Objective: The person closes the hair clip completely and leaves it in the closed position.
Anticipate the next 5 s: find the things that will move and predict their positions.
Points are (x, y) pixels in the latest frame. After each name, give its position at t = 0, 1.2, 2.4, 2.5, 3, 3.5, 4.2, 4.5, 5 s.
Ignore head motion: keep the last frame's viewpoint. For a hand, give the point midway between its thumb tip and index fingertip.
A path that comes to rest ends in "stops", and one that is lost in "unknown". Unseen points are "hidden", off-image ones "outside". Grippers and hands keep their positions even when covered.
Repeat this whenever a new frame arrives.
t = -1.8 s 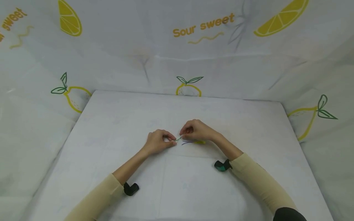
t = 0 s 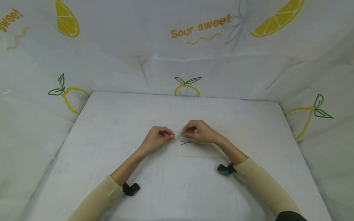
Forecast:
green hair clip: (178, 136) (185, 133) (187, 131) stops
left hand: (178, 137) (185, 135) (187, 132) (187, 132) (188, 132) (187, 133) stops
right hand: (187, 137) (194, 134) stops

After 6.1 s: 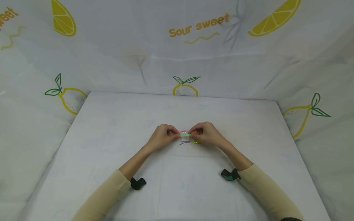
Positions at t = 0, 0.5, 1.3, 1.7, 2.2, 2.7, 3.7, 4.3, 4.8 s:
left hand: (183, 137) (183, 138) (184, 138) (184, 138) (184, 138) (185, 139) (185, 145) (185, 144) (184, 140)

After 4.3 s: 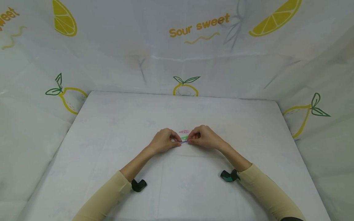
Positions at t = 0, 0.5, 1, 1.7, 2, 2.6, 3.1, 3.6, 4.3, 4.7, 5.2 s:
purple hair clip: (184, 142) (184, 137) (184, 136) (186, 135) (186, 134) (186, 134) (187, 133) (186, 135) (186, 140) stops
left hand: (185, 144) (184, 140) (184, 137) (185, 137) (186, 136) (187, 136) (186, 135) (185, 138) (184, 142) stops
right hand: (193, 142) (192, 139) (192, 137) (193, 136) (193, 135) (194, 134) (194, 134) (194, 136) (194, 142) stops

